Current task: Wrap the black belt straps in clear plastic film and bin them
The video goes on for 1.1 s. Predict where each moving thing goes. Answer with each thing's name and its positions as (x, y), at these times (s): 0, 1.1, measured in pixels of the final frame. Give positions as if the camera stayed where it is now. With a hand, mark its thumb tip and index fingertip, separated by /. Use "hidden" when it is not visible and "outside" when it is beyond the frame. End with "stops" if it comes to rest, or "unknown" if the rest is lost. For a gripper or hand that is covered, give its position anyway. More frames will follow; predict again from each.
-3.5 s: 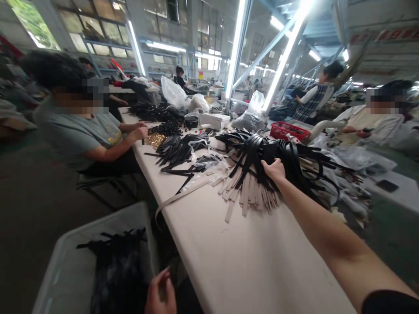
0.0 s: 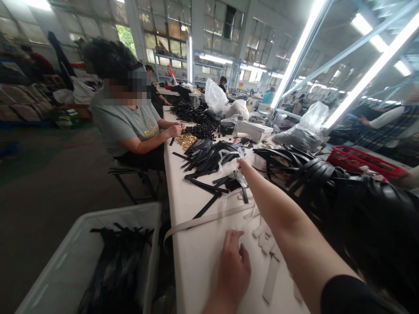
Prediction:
left hand: (239, 250)/(245, 234) (249, 251)/(249, 226)

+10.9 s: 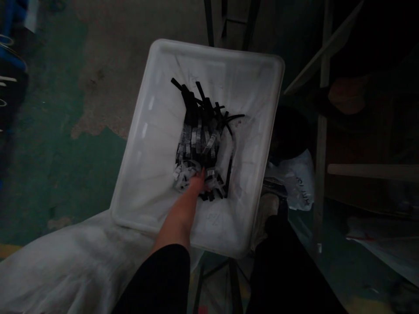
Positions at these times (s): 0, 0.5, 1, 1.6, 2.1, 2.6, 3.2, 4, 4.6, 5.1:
left hand: (209, 188)/(203, 169) (189, 170)/(188, 169) unknown

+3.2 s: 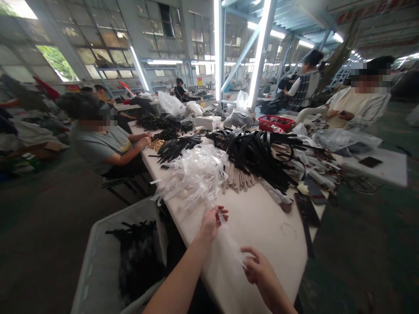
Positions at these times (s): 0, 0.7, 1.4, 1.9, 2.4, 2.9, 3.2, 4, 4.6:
single clear plastic sleeve: (230, 242) (237, 224) (221, 210) (227, 212) (241, 244) (238, 240) (237, 236) (237, 222) (257, 246)
left hand: (218, 206)/(222, 208) (203, 196)/(206, 196) (186, 166)/(190, 168) (205, 174)/(202, 172) (242, 227)/(242, 235) (231, 214)/(232, 217) (225, 202)/(227, 204) (196, 184)/(196, 183) (244, 238)/(247, 240)
right hand: (244, 263)/(240, 254) (275, 246)/(275, 247) (262, 248)/(260, 250) (258, 240)/(254, 246) (254, 246)/(249, 252) (249, 248)/(246, 256) (254, 259)/(251, 263) (277, 257)/(271, 258) (287, 258)/(287, 270)

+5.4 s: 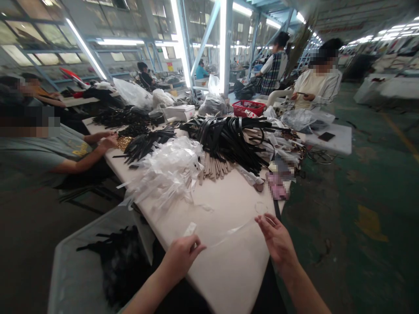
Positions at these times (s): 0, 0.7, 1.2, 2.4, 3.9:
single clear plastic sleeve: (226, 235) (198, 223) (197, 194) (198, 195) (196, 200)
left hand: (205, 247)/(200, 252) (142, 227)/(133, 235) (156, 170)/(153, 173) (210, 207)/(211, 217) (208, 214)/(208, 215)
right hand: (264, 222)/(266, 213) (256, 212)/(260, 217) (247, 213)/(250, 218) (218, 190)/(219, 195) (263, 254)/(258, 250)

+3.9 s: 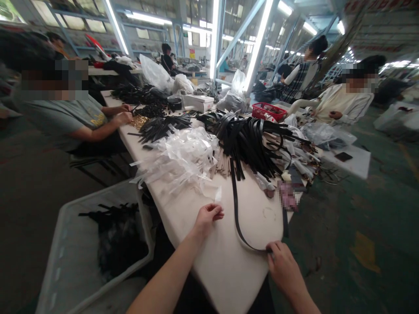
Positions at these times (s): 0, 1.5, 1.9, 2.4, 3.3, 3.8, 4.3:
single clear plastic sleeve: (211, 192) (216, 204) (219, 203) (218, 204) (212, 203) (209, 205) (208, 210)
single black belt strap: (237, 222) (239, 216) (240, 216) (240, 215) (241, 214) (243, 220) (245, 222)
left hand: (222, 207)/(220, 209) (231, 226)/(234, 229) (235, 229)/(238, 233) (231, 224)/(234, 228) (225, 215)/(224, 221) (226, 216)/(227, 222) (231, 238)/(228, 245)
right hand: (270, 257)/(265, 252) (235, 229)/(234, 237) (237, 225)/(236, 240) (234, 226)/(233, 238) (243, 229)/(235, 238) (235, 231)/(232, 246) (234, 233)/(232, 250)

